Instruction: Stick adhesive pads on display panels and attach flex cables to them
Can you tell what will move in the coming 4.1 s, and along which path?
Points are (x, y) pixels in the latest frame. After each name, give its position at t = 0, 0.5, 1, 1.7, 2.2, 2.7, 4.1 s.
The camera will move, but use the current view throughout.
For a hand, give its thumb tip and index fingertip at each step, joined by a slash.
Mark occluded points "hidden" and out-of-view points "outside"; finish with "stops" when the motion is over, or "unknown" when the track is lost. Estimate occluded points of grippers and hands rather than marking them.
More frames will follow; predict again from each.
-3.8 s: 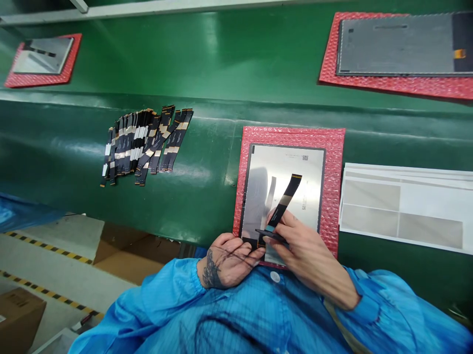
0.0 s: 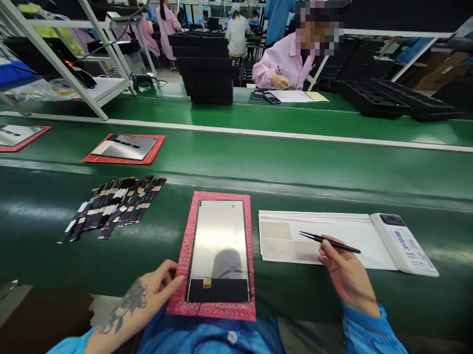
black tweezers: (330, 242) (322, 237) (318, 235) (313, 285) (284, 296) hidden (280, 298)
gray adhesive pad: (276, 230) (276, 230) (276, 230) (254, 275) (227, 286) (229, 282) (230, 287)
left hand: (176, 271)/(175, 278) (280, 250)/(296, 225) (286, 254)/(298, 227) (265, 228)/(266, 224) (211, 270)/(206, 286) (210, 279)/(202, 276) (210, 289)/(215, 276)
right hand: (322, 239)/(321, 237) (311, 231)/(318, 234) (310, 229)/(315, 234) (292, 280)/(302, 280) (266, 294)/(278, 290) unknown

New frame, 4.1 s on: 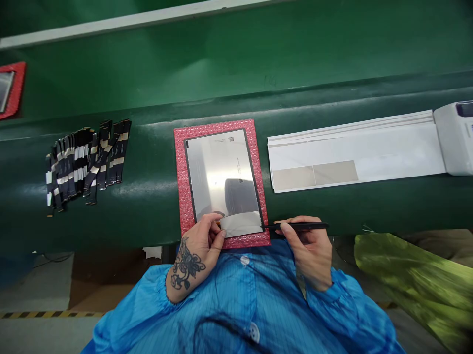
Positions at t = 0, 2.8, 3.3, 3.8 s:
black tweezers: (297, 226) hidden (246, 222) (236, 200)
gray adhesive pad: (241, 224) (231, 225) stops
black flex cable: hidden hidden (142, 184) (240, 187)
left hand: (220, 230)/(222, 219) (104, 167)/(101, 175) (138, 199)/(144, 212) (204, 226)/(213, 215)

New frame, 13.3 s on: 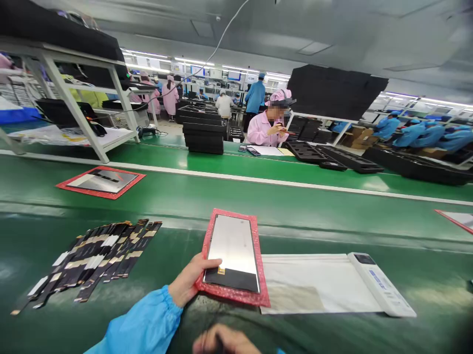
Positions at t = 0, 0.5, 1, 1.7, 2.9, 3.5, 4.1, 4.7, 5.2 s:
display panel on pink bubble wrap: (233, 254) (230, 275) (226, 301) stops
black tweezers: hidden hidden (357, 306) (353, 309) (359, 340) (304, 322) (308, 337) outside outside
gray adhesive pad: (303, 297) (303, 297) (303, 297) (303, 297) (296, 322) (251, 316) (249, 324) outside outside

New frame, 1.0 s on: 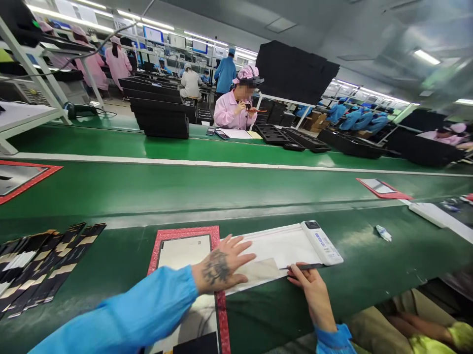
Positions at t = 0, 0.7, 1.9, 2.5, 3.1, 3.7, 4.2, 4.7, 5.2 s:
black tweezers: (303, 266) (300, 269) (300, 298) (253, 299) (256, 312) (252, 342) (251, 351) stops
gray adhesive pad: (265, 268) (265, 268) (253, 294) (207, 303) (203, 312) (198, 345) stops
left hand: (247, 279)/(256, 258) (256, 274)/(276, 252) (254, 251)/(259, 242) (183, 305)/(184, 316) (182, 317)/(178, 322) (175, 353)/outside outside outside outside
right hand: (291, 265)/(296, 264) (290, 267)/(295, 268) (282, 297)/(288, 292) (235, 302)/(245, 296) (237, 316)/(246, 308) (234, 341)/(238, 339) (232, 352)/(233, 346) stops

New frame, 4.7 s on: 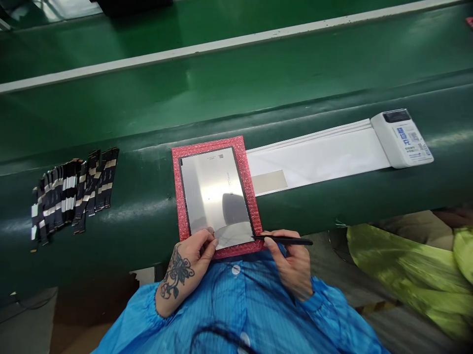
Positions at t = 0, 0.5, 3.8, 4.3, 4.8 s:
black tweezers: (285, 239) (285, 240) hidden hidden (201, 204)
gray adhesive pad: (234, 234) (233, 234) (192, 234) stops
black flex cable: hidden hidden hidden (88, 207) (189, 183)
left hand: (214, 240)/(212, 251) (215, 240)/(215, 249) (100, 201)/(106, 198) (90, 202)/(92, 214) (182, 202)/(190, 212)

